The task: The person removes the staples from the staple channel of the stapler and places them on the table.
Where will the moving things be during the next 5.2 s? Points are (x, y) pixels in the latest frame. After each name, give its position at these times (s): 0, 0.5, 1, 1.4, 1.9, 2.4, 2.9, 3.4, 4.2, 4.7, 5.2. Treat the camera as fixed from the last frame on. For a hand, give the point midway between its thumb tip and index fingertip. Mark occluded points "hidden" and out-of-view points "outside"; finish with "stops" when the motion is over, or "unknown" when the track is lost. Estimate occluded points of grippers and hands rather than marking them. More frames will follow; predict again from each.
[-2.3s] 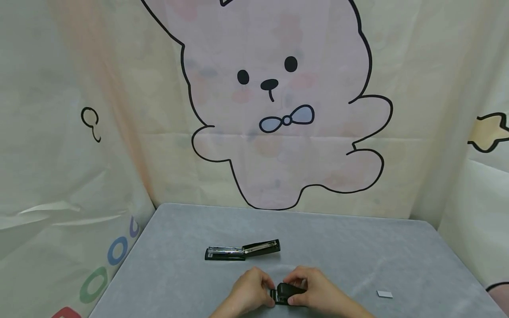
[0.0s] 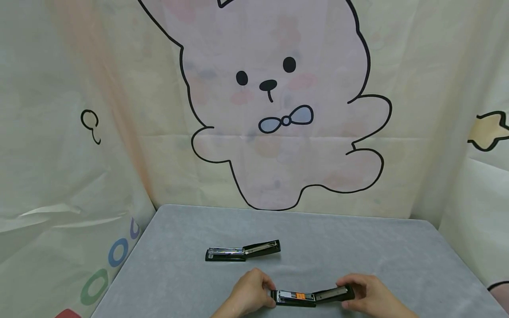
black stapler with orange slider: (310, 299) (312, 299) (311, 299) (312, 299) (311, 299) (307, 298) (295, 299) (290, 299) (286, 300) (285, 299) (289, 300)
right hand: (344, 296) (349, 303) (349, 306) (351, 296) (338, 283) (316, 293) (302, 304) (296, 304) (292, 297) (291, 298) (296, 295)

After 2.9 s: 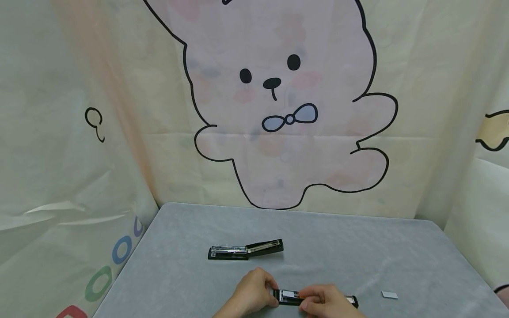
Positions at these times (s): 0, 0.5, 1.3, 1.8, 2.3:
right hand: (304, 303) (299, 304) (295, 296) (294, 298) (299, 295)

